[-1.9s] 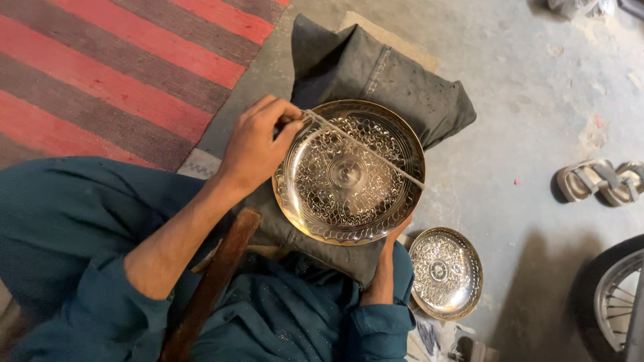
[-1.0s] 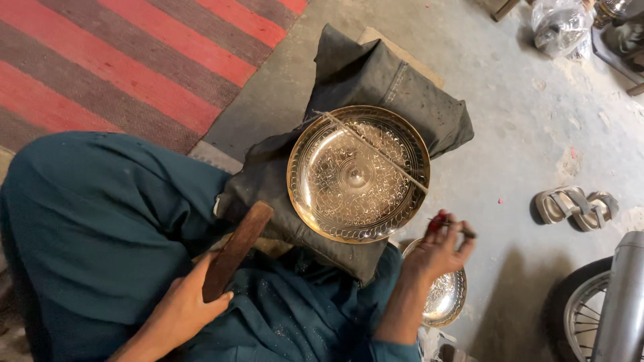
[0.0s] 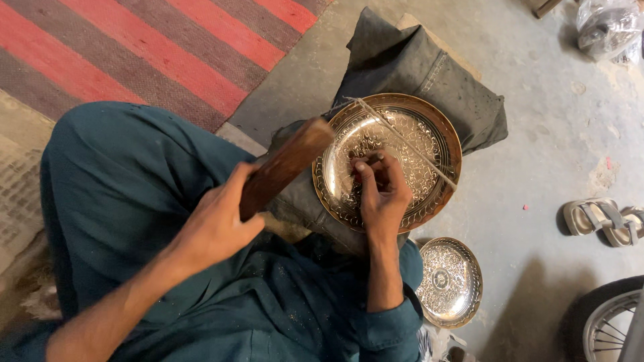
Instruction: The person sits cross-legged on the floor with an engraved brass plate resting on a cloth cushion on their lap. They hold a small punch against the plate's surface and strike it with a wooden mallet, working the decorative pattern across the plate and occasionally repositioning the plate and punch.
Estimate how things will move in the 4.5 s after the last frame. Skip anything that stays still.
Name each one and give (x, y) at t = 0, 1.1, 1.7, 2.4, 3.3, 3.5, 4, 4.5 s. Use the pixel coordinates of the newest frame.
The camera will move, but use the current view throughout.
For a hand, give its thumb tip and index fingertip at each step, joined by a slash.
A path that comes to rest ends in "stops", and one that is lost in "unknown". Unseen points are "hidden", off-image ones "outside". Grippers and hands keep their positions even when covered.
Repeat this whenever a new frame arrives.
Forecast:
wooden mallet stick: (267, 183) (291, 130) (291, 124) (312, 120) (316, 118) (323, 110) (294, 116) (278, 175)
left hand: (260, 214)/(258, 171) (283, 130)/(333, 106) (286, 123)/(333, 102) (282, 119)/(332, 98) (289, 136)/(330, 95) (293, 123)/(344, 89) (292, 116)/(338, 93) (263, 210)/(276, 154)
right hand: (362, 164)/(369, 151) (362, 163)/(369, 155) (362, 162)/(368, 160) (363, 164)/(368, 152) (367, 162)/(377, 146) (365, 165)/(376, 151) (362, 164)/(368, 159) (351, 168)/(354, 149)

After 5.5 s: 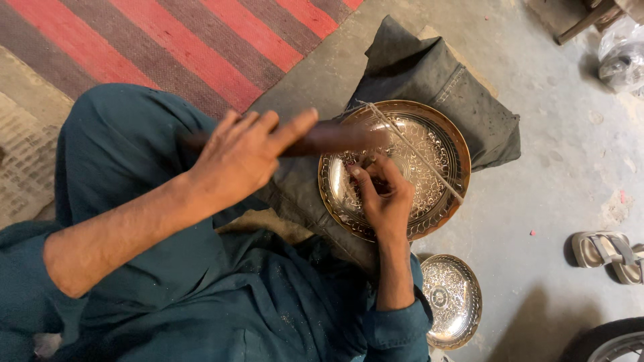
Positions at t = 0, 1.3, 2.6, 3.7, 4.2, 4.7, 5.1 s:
wooden mallet stick: (287, 141) (281, 134) (303, 111) (141, 144) (198, 168) (251, 219) (250, 201)
small metal punch: (362, 164) (361, 166) (360, 161) (468, 233) hidden hidden hidden
left hand: (271, 144)/(312, 116) (276, 138)/(313, 107) (285, 136)/(311, 89) (137, 198)/(122, 165) (187, 218)/(175, 187) (248, 269)/(255, 227) (257, 194)/(255, 166)
right hand: (355, 171)/(365, 158) (356, 172)/(358, 163) (355, 170)/(356, 155) (467, 213)/(459, 216) (402, 288)/(399, 307) (412, 285)/(407, 305) (413, 275)/(410, 271)

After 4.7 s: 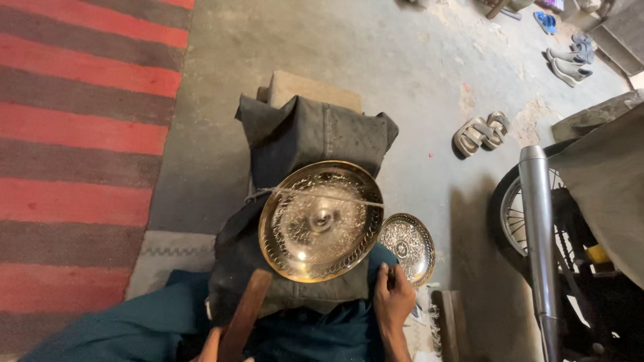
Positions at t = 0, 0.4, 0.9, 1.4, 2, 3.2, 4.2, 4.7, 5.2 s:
wooden mallet stick: (240, 327) outside outside outside (234, 357) (265, 310) (255, 321) (259, 317) (247, 319)
small metal punch: hidden hidden hidden hidden (339, 236) (295, 225) (298, 221) stops
left hand: (255, 349)/(233, 307) (226, 298)/(206, 273) (251, 232)/(242, 225) (230, 255)/(224, 240) outside/(211, 332) (247, 317)/(229, 271) (226, 279)/(243, 236) (220, 276)/(244, 236) (219, 271)/(239, 231)
right hand: (385, 265)/(390, 281) (382, 258)/(378, 255) (369, 192)/(363, 188) (377, 253)/(379, 248) (340, 235)/(340, 222) (296, 234)/(293, 216) (295, 227)/(294, 217) (297, 228)/(295, 212) (298, 226)/(293, 217)

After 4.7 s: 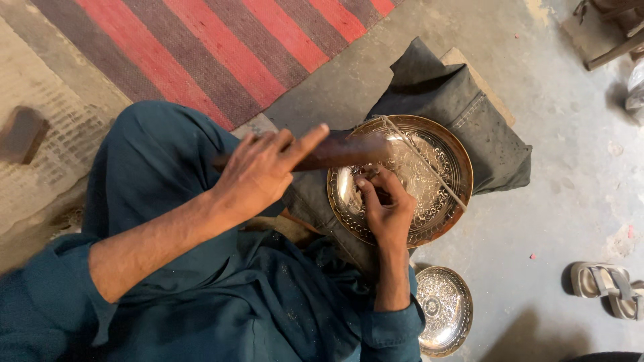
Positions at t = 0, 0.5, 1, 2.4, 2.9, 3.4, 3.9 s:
wooden mallet stick: (302, 155) (291, 156) (303, 149) (288, 147) (307, 157) (316, 136) (322, 141)
small metal punch: (365, 175) (367, 180) (367, 176) (367, 177) (378, 180) stops
left hand: (283, 157)/(325, 134) (284, 156)/(324, 131) (288, 155)/(322, 118) (280, 151)/(321, 125) (281, 185)/(314, 131) (302, 147)/(345, 115) (298, 141)/(349, 124)
right hand: (362, 182)/(371, 167) (363, 183)/(365, 173) (363, 183)/(370, 167) (364, 182)/(368, 168) (373, 183)/(382, 171) stops

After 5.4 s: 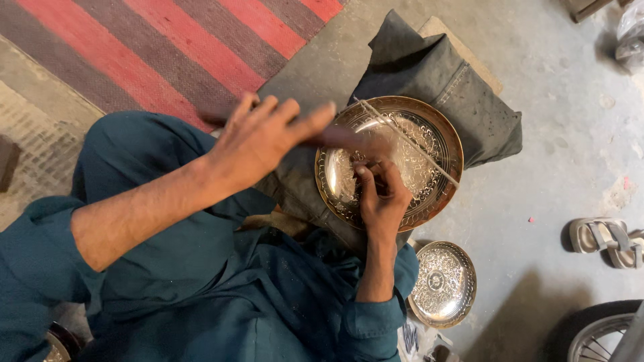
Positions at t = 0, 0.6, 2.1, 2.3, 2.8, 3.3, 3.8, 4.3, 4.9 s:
wooden mallet stick: (297, 131) (301, 128) (315, 146) (308, 132) (321, 119) (325, 119) (312, 118) (315, 116) (313, 108)
left hand: (287, 126)/(328, 109) (283, 135)/(323, 104) (280, 162)/(323, 116) (288, 138)/(336, 106) (316, 122)/(364, 101) (317, 119)/(363, 101) (320, 119)/(358, 106) (317, 117)/(358, 103) (319, 110)/(360, 101)
right hand: (363, 169)/(372, 156) (367, 167)/(374, 153) (372, 171)/(386, 159) (371, 171)/(385, 159) (370, 170)/(386, 158) (369, 170)/(378, 164) (370, 172)/(378, 170) (369, 171)/(376, 165) (369, 172)/(373, 167)

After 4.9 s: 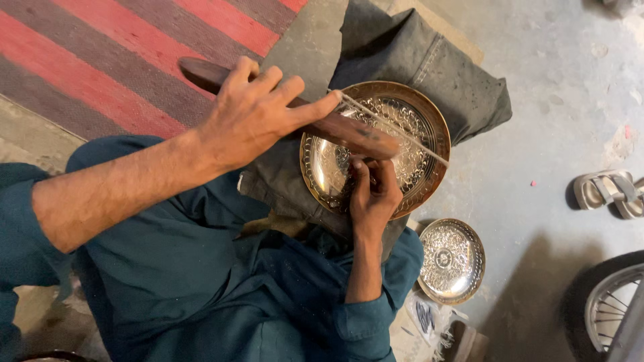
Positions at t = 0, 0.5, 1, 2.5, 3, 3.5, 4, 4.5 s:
wooden mallet stick: (292, 109) (315, 115) (320, 108) (300, 114) (307, 121) (295, 111) (322, 115) (296, 112)
left hand: (298, 110)/(338, 95) (294, 129)/(335, 89) (294, 103)/(339, 87) (299, 115)/(349, 97) (302, 117)/(342, 99) (302, 110)/(345, 98) stops
right hand: (360, 162)/(364, 157) (362, 162)/(373, 150) (360, 163)/(365, 151) (365, 162)/(378, 153) (367, 161)/(376, 152) (367, 163)/(377, 152) (367, 164)/(378, 151) (367, 163)/(373, 158)

